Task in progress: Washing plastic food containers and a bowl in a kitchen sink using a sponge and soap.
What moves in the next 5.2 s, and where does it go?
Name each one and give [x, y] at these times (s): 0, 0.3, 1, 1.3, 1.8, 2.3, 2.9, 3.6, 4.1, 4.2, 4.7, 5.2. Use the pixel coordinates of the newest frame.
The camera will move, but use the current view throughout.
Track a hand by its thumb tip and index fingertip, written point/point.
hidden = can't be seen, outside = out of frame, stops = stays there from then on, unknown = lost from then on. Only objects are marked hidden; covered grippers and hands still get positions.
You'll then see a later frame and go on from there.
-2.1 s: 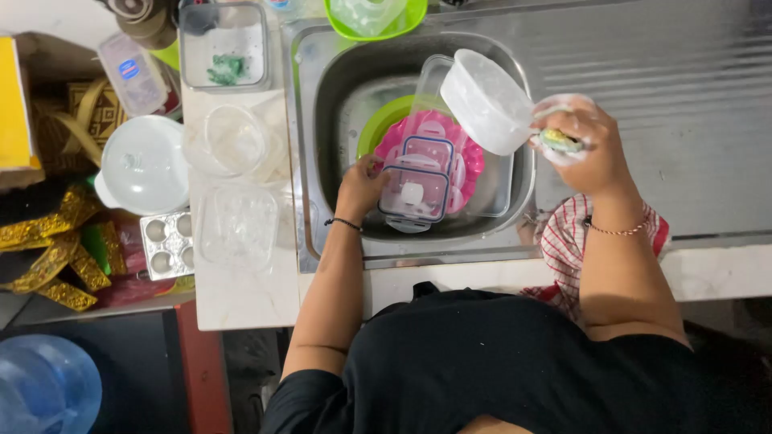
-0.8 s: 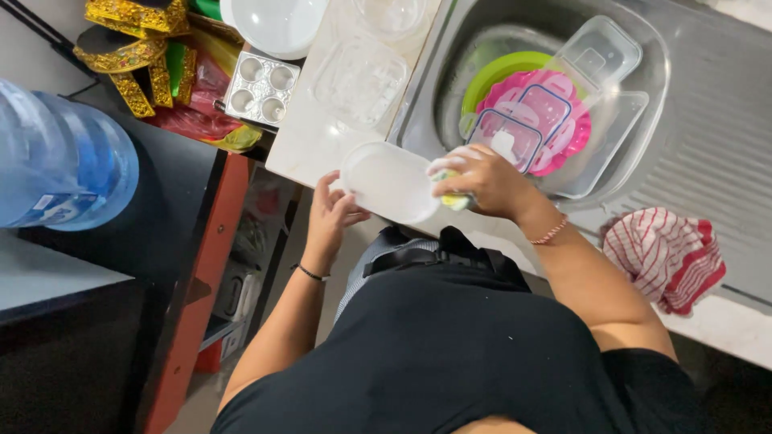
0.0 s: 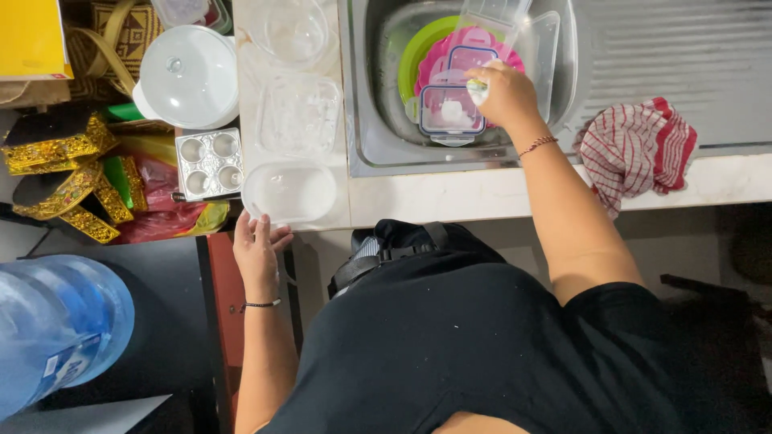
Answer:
soapy green and yellow sponge: [478, 88] [459, 78] [462, 80] [474, 76] [495, 33] [425, 113] [454, 79] [447, 80] [424, 89] [450, 72] [417, 121] [470, 108]
larger clear clip lid with label: [452, 111] [452, 111] [453, 122] [452, 119] [430, 104] [432, 86] [430, 102] [431, 108] [434, 106] [433, 106] [429, 93] [408, 82]
left hand: [264, 218]/[256, 204] [243, 229]/[213, 219] [423, 128]/[398, 91] [417, 123]/[394, 89] [403, 109]/[402, 95] [399, 102]/[396, 85] [397, 113]/[394, 96] [409, 121]/[404, 96] [413, 120]/[408, 91] [409, 113]/[409, 89] [398, 111]/[399, 93] [381, 104]/[375, 74]
right hand: [472, 89]/[467, 77] [462, 79]/[453, 68] [452, 89]/[456, 76] [463, 88]/[460, 82] [471, 40]/[479, 13] [418, 115]/[426, 78] [442, 91]/[438, 78] [441, 84]/[439, 70] [419, 105]/[413, 89] [437, 78]/[438, 67] [421, 148]/[412, 144] [458, 124]/[454, 112]

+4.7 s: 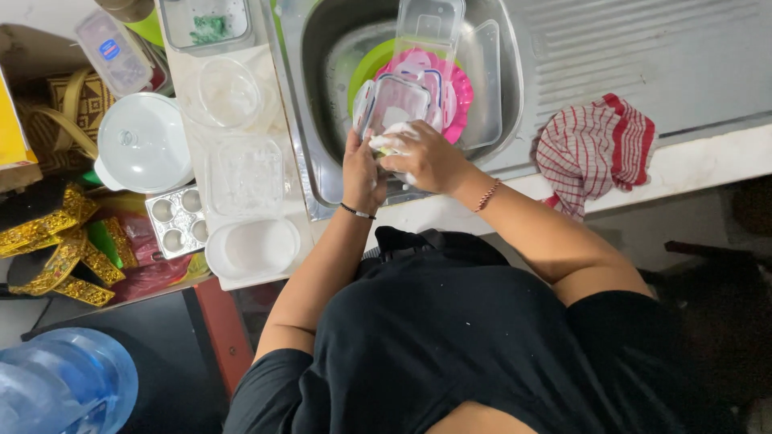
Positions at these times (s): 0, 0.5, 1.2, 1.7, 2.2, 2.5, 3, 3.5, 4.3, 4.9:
soapy green and yellow sponge: [390, 145] [441, 122] [418, 88] [418, 92] [390, 138] [388, 134] [421, 131] [434, 78] [397, 104] [359, 115]
larger clear clip lid with label: [397, 113] [372, 109] [396, 125] [392, 126] [389, 117] [393, 118] [412, 145] [407, 124] [392, 109] [402, 89]
left hand: [370, 133]/[368, 113] [351, 131]/[340, 102] [373, 142]/[365, 113] [370, 143]/[360, 115] [360, 130]/[358, 114] [362, 130]/[360, 112] [409, 156]/[396, 120] [381, 136]/[381, 119] [383, 143]/[378, 115] [383, 134]/[381, 104]
right hand: [398, 171]/[388, 168] [432, 139]/[424, 130] [403, 106]/[401, 99] [413, 100]/[412, 87] [395, 152]/[383, 143] [393, 148]/[380, 131] [423, 148]/[416, 125] [430, 66]/[439, 56] [389, 110]/[379, 79] [354, 123]/[348, 103]

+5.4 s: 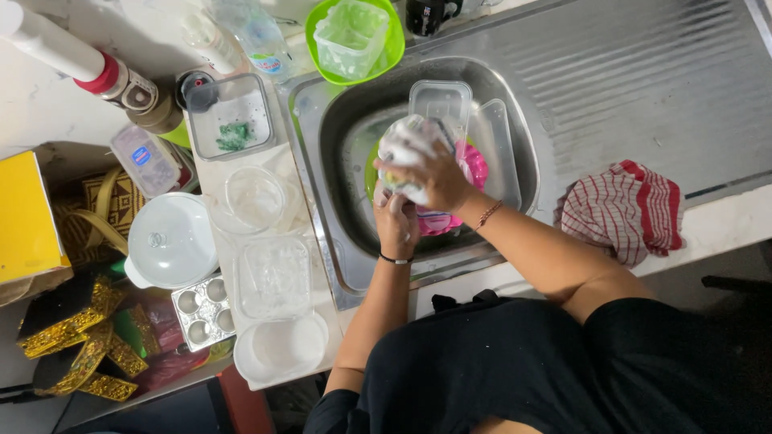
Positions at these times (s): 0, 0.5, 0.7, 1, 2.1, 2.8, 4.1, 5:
soapy green and yellow sponge: [398, 176] [436, 143] [402, 176] [404, 160] [432, 146] [420, 140] [469, 149] [463, 142]
larger clear clip lid with label: [416, 151] [411, 156] [413, 150] [417, 156] [413, 160] [422, 166] [421, 151] [433, 163]
left hand: [398, 190]/[392, 164] [400, 190]/[388, 161] [404, 188]/[396, 159] [411, 194]/[405, 161] [405, 198]/[397, 160] [419, 193]/[411, 167] [401, 189]/[363, 169] [415, 182]/[409, 158]
right hand: [393, 186]/[376, 164] [421, 158]/[415, 122] [398, 186]/[380, 159] [393, 165]/[382, 143] [420, 150]/[416, 114] [411, 141]/[397, 123] [453, 153]/[446, 144] [453, 140]/[455, 132]

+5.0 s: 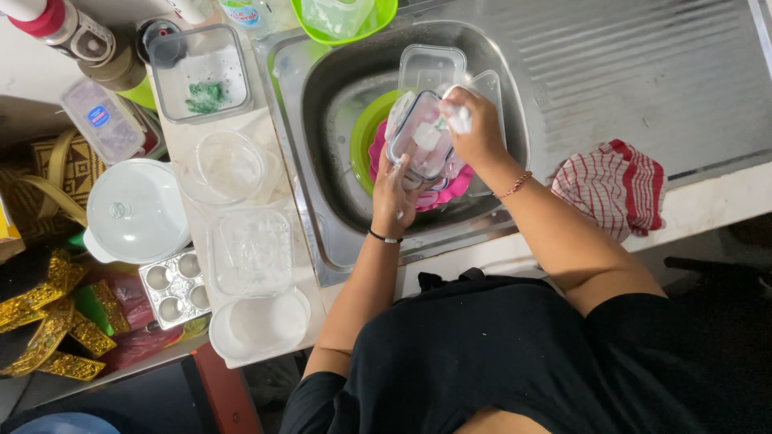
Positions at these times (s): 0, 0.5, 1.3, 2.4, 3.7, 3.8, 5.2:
soapy green and yellow sponge: [455, 116] [420, 137] [423, 128] [423, 157] [422, 129] [410, 163] [436, 112]
larger clear clip lid with label: [423, 136] [415, 137] [419, 143] [405, 135] [412, 141] [405, 137] [418, 143]
left hand: [404, 156]/[398, 130] [402, 167]/[383, 138] [410, 171]/[399, 141] [388, 159]/[380, 138] [390, 153]/[387, 134] [386, 154]/[385, 136] [400, 170]/[390, 142]
right hand: [445, 114]/[447, 104] [420, 150]/[406, 130] [419, 141]/[403, 122] [422, 177]/[406, 151] [416, 144]/[410, 112] [408, 172]/[392, 149] [436, 116]/[428, 88]

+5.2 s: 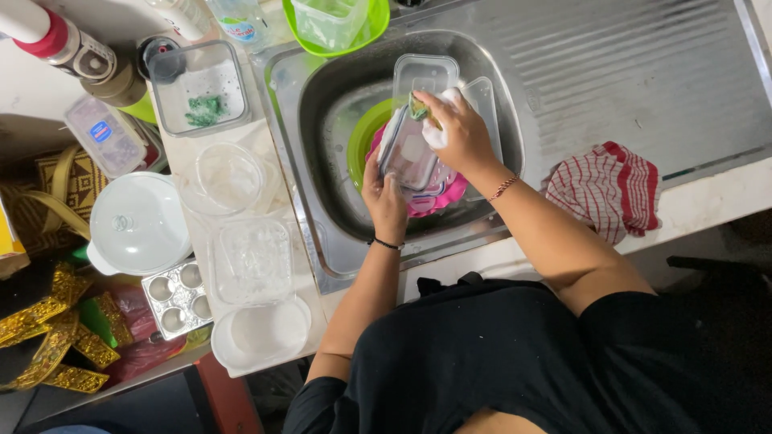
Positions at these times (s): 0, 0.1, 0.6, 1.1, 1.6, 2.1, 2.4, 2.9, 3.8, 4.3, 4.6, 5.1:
soapy green and yellow sponge: [427, 117] [431, 117] [435, 119] [389, 149] [465, 151] [462, 171] [453, 184] [438, 202] [502, 145] [508, 144] [525, 150] [517, 147]
larger clear clip lid with label: [411, 148] [406, 144] [417, 148] [400, 133] [387, 156] [252, 332] [266, 328] [274, 302] [270, 310] stops
small clear blue-rimmed clip lid: [425, 190] [425, 190] [425, 190] [425, 190] [425, 190] [425, 190] [425, 190] [425, 190] [425, 190] [425, 190] [430, 140] [437, 142]
left hand: [394, 175]/[383, 148] [389, 174]/[379, 146] [394, 174]/[386, 146] [379, 160]/[370, 141] [363, 185]/[350, 157] [216, 347]/[203, 327] [231, 326]/[227, 314] [245, 290]/[240, 287] [200, 302]/[192, 296] [412, 182]/[405, 162] [385, 136]/[371, 117] [383, 144]/[380, 145]
right hand: [428, 121]/[418, 93] [434, 123]/[426, 93] [425, 106]/[429, 89] [395, 170]/[376, 139] [465, 155]/[464, 146] [468, 168]/[467, 160] [462, 181]/[463, 173] [449, 197]/[449, 190] [512, 142]/[512, 134] [523, 140]/[518, 132] [540, 146]/[532, 140] [528, 143]/[522, 138]

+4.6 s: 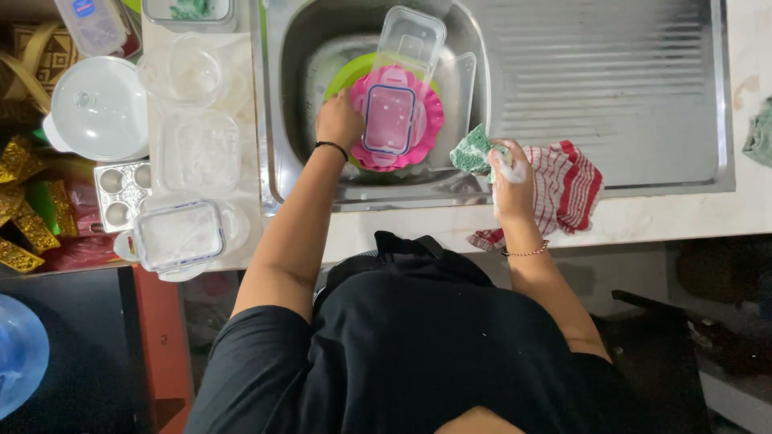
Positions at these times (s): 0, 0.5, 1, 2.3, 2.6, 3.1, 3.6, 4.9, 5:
soapy green and yellow sponge: [479, 153] [472, 149] [473, 146] [480, 97] [402, 110] [383, 130] [417, 104] [382, 113] [397, 109]
small clear blue-rimmed clip lid: [388, 119] [396, 124] [381, 106] [394, 117] [380, 107] [377, 97] [376, 111] [374, 115] [377, 118]
left hand: [356, 108]/[347, 86] [353, 116]/[351, 116] [357, 115]/[345, 110] [378, 134]/[384, 108] [381, 129]/[385, 111] [366, 127]/[372, 107] [374, 132]/[377, 111] [373, 146]/[368, 114] [373, 147]/[366, 113]
right hand: [492, 152]/[488, 145] [484, 147]/[480, 141] [487, 142]/[482, 134] [477, 84]/[479, 71] [387, 119]/[385, 89] [384, 135]/[372, 119] [410, 112]/[402, 99] [389, 130]/[373, 106] [395, 125]/[382, 101]

